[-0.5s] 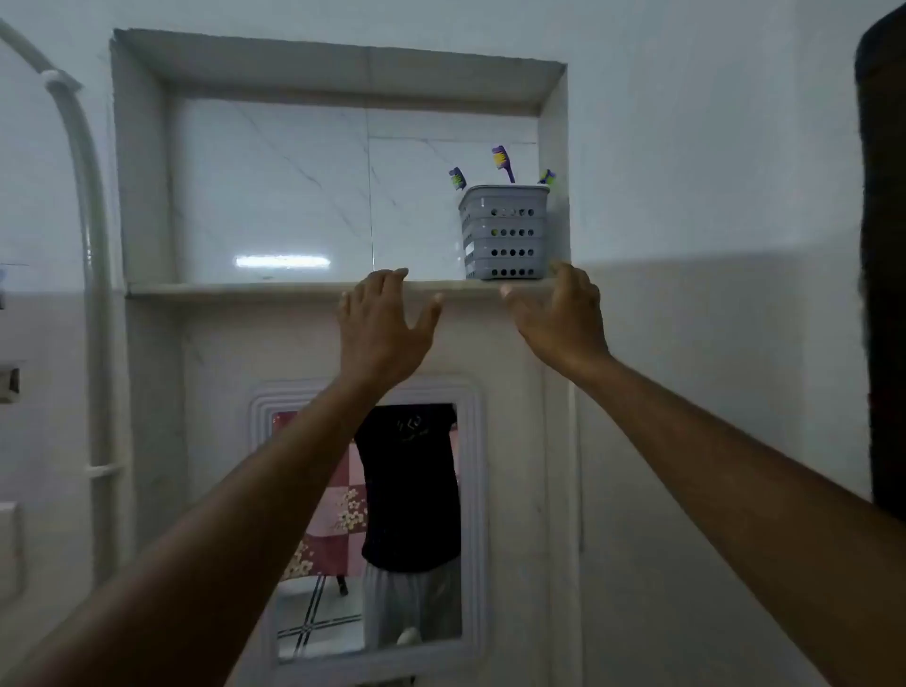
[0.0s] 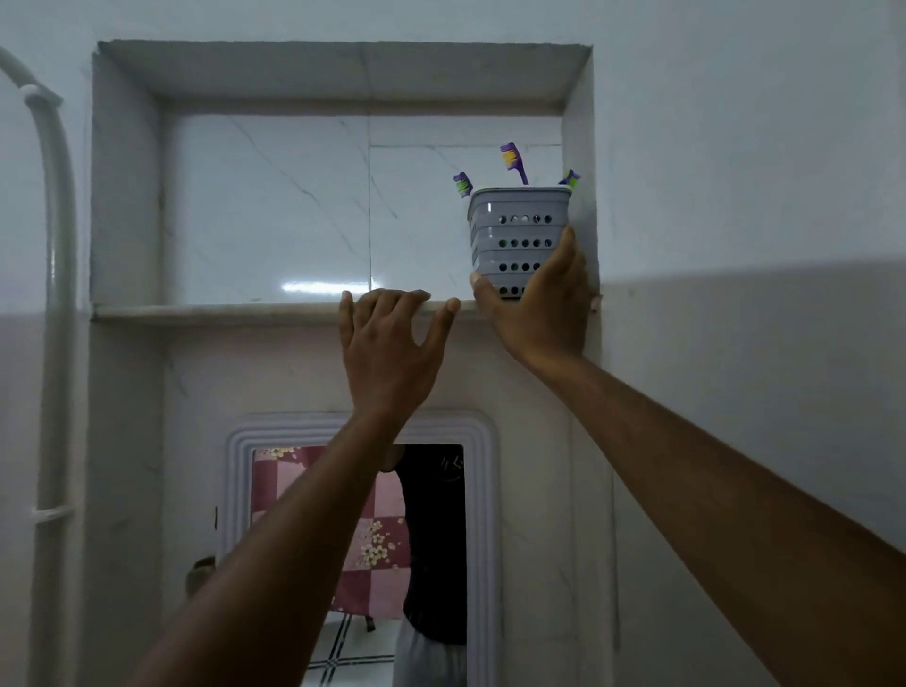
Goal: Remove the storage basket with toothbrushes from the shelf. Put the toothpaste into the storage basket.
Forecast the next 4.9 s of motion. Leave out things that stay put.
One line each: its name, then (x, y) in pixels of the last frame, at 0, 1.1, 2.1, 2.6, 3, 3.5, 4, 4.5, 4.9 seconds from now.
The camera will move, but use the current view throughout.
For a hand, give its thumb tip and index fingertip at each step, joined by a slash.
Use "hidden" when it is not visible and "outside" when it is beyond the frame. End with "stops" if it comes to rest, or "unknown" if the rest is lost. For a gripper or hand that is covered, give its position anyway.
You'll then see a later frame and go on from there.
gray perforated toothbrush basket: (520, 241) (495, 580) outside outside outside outside outside outside outside
left hand: (450, 305)/(424, 300) (409, 571)/(393, 528) outside outside outside outside outside outside outside
right hand: (472, 274)/(570, 233) (439, 604)/(579, 522) outside outside outside outside outside outside outside

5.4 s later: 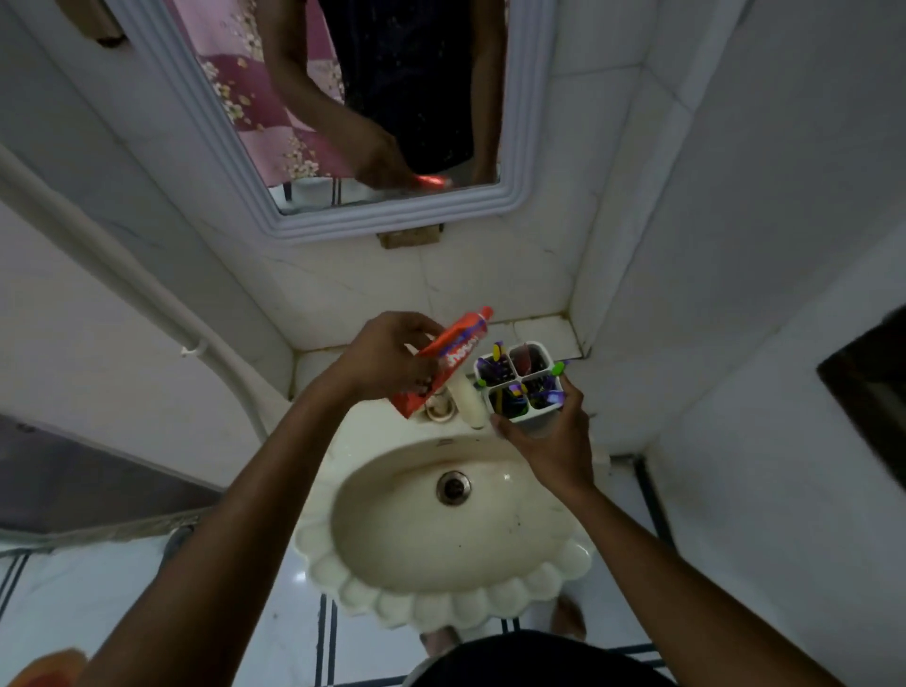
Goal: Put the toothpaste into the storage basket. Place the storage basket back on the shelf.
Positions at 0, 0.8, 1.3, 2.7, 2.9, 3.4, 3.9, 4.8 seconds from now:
orange-red toothpaste tube with red cap: (442, 360) (512, 396) (509, 390) hidden hidden hidden hidden hidden
left hand: (438, 360)/(443, 332) (495, 360)/(500, 351) (480, 354)/(474, 346) unknown

